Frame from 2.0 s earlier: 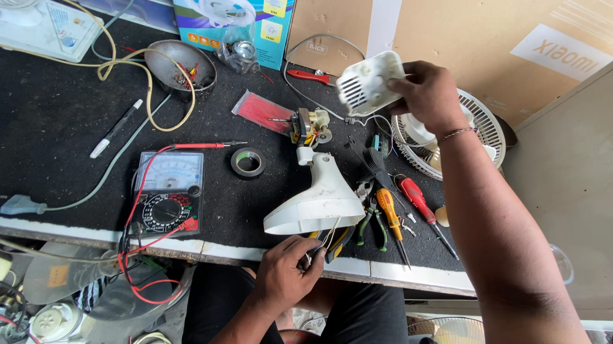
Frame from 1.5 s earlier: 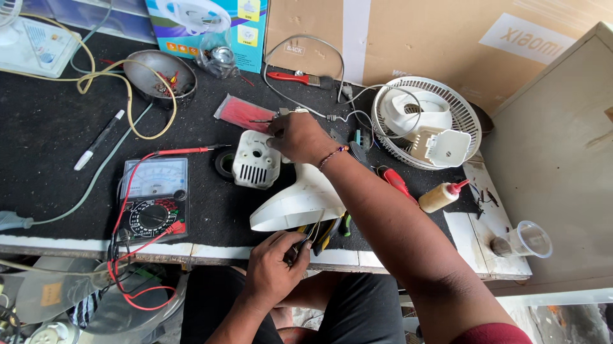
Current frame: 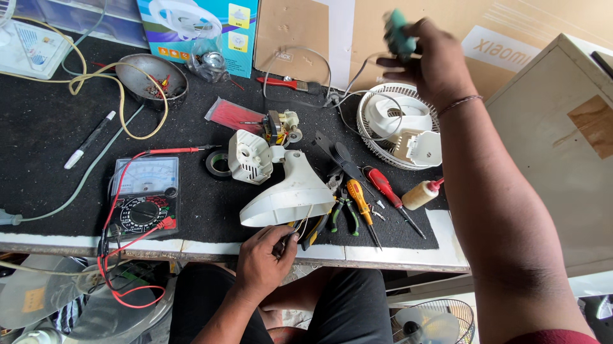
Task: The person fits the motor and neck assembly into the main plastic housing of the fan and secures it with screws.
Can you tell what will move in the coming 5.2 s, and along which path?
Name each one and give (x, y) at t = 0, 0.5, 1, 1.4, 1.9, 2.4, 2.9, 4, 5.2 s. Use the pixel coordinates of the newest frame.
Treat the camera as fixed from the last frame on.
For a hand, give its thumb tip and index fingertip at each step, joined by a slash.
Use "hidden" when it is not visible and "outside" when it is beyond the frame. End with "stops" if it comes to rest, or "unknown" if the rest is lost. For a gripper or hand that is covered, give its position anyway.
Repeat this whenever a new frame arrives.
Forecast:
white fan housing with motor: (290, 194) (290, 194) (290, 194) (290, 194) (290, 194) (290, 194) (290, 194) (297, 166) (292, 159)
teal switch block: (398, 33) (490, 89) (314, 241) (320, 242) (324, 251) (288, 251) (283, 241) (305, 211) (274, 185)
grey power cord with plug: (330, 91) (316, 122) (312, 139) (319, 139) (322, 139) (317, 138) (316, 138) (314, 138) (313, 132)
left hand: (295, 236)/(294, 232) (293, 238)/(291, 232) (295, 241)/(295, 234) (291, 240)/(295, 232) (317, 269)/(322, 234) (299, 263)/(289, 232) (289, 254)/(271, 228) (267, 178)/(264, 161) (260, 176)/(262, 166)
right hand: (408, 30)/(390, 35) (490, 108)/(500, 80) (317, 255)/(330, 230) (322, 256)/(338, 231) (322, 268)/(333, 240) (345, 238)/(347, 224) (304, 253)/(306, 230) (308, 219)/(310, 199) (285, 184)/(280, 178)

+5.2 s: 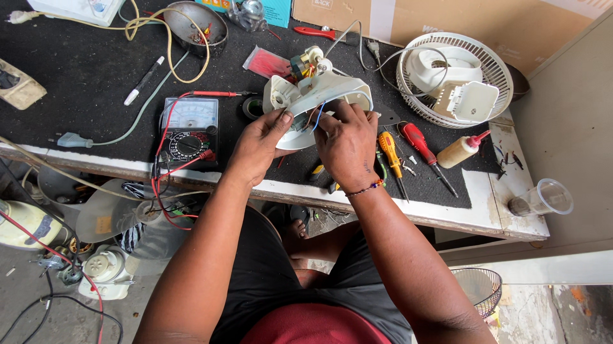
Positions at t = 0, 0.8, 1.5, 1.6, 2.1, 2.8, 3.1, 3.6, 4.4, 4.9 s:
white fan housing with motor: (324, 103) (328, 111) (328, 122) (327, 121) (330, 117) (334, 115) (348, 107) (350, 97) (313, 116) (311, 116)
teal switch block: (305, 121) (304, 132) (305, 144) (305, 143) (307, 140) (314, 142) hidden hidden (317, 137) (316, 136)
grey power cord with plug: (347, 71) (357, 77) (359, 74) (359, 74) (356, 79) (363, 78) stops
left hand: (292, 115)/(294, 109) (310, 138)/(299, 116) (313, 146)/(300, 123) (313, 146)/(300, 123) (314, 142)/(300, 122) (316, 145)/(307, 108) (329, 143)/(325, 105) (346, 149)/(329, 103) (330, 152)/(289, 105) (328, 154)/(291, 107)
right hand: (315, 124)/(311, 117) (335, 142)/(338, 132) (358, 137)/(357, 115) (361, 135)/(357, 116) (352, 163)/(352, 157) (333, 123)/(344, 134) (341, 115)/(350, 123) (333, 127)/(367, 93) (341, 171)/(366, 131) (341, 176)/(347, 161)

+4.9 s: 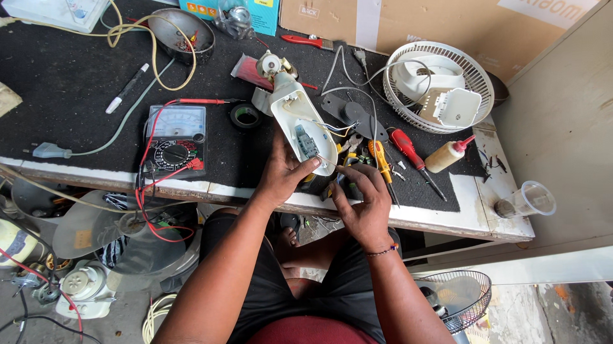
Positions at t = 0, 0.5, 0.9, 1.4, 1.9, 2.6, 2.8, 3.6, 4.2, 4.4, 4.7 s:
left hand: (319, 161)/(280, 114) (319, 162)/(286, 116) (318, 163)/(294, 121) (316, 161)/(294, 119) (320, 160)/(296, 118) (318, 160)/(294, 119) (318, 160)/(294, 119) (317, 159)/(288, 116) (318, 158)/(286, 113) stops
right hand: (332, 183)/(338, 168) (324, 186)/(334, 173) (326, 188)/(336, 173) (369, 151)/(376, 134) (360, 123)/(350, 113) (355, 134)/(355, 131) (346, 145)/(345, 140) (336, 168)/(338, 168) (321, 165)/(322, 161) (323, 161)/(323, 155) (325, 156)/(323, 151)

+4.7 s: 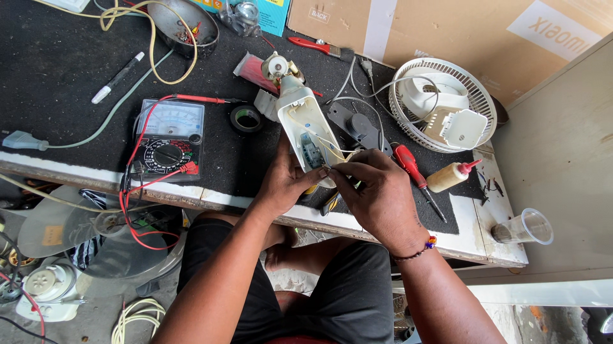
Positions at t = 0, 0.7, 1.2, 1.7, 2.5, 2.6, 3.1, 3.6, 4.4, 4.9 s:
grey power cord with plug: (360, 98) (359, 99) (359, 98) (355, 100) (355, 99) (355, 99) (354, 98) (345, 81) (338, 81) (339, 80)
right hand: (334, 171)/(333, 166) (336, 173)/(334, 167) (335, 167)/(336, 161) (331, 166)/(330, 160) (325, 164)/(324, 160) (327, 164)/(326, 160) (326, 170)/(329, 164) (321, 163)/(311, 133) (319, 157)/(308, 142) (316, 158)/(312, 146)

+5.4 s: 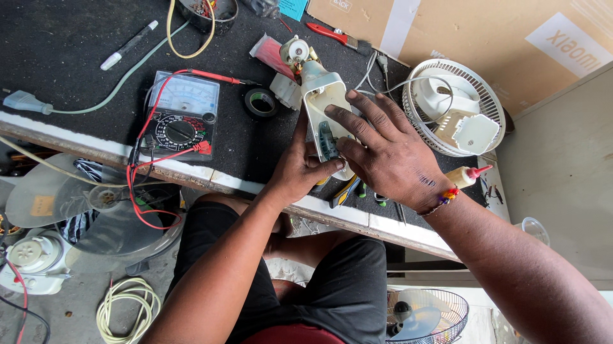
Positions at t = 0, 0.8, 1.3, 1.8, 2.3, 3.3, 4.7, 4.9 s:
white fan housing with motor: (326, 111) (327, 112) (328, 112) (329, 112) (328, 112) (330, 111) (321, 130) (321, 130)
teal switch block: (328, 141) (328, 141) (327, 142) (327, 141) (328, 141) (335, 136) (341, 154) (341, 154)
grey power cord with plug: (370, 71) (374, 95) (373, 94) (374, 95) (372, 94) (402, 92) stops
left hand: (340, 162)/(306, 104) (340, 163)/(308, 104) (340, 164)/(306, 104) (341, 163)/(307, 102) (342, 163)/(308, 102) (348, 169)/(330, 113) (347, 192)/(347, 192) (347, 204)/(347, 203)
right hand: (339, 151)/(341, 147) (340, 153)/(344, 143) (339, 153)/(344, 144) (342, 152)/(341, 144) (345, 157)/(344, 145) (366, 151)/(363, 146) (349, 193)/(350, 188) (350, 188)/(349, 191)

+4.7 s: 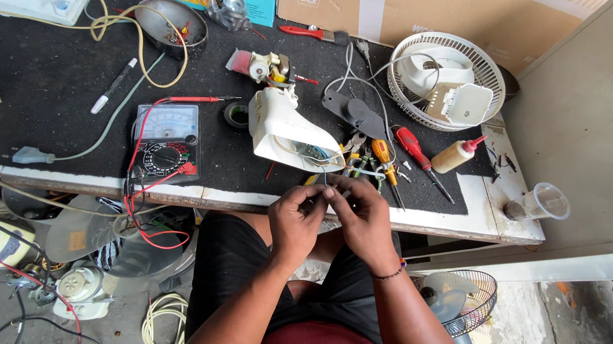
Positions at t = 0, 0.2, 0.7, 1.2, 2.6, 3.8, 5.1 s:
left hand: (328, 189)/(327, 189) (331, 201)/(331, 199) (320, 185)/(332, 180) (316, 179)/(324, 175) (312, 181)/(322, 177) (314, 179)/(320, 177) (307, 183)/(299, 169)
right hand: (330, 189)/(331, 184) (330, 185)/(331, 188) (329, 190)/(331, 195) (337, 189)/(340, 185) (331, 190)/(335, 180) (332, 190)/(334, 177) (325, 178)/(325, 173)

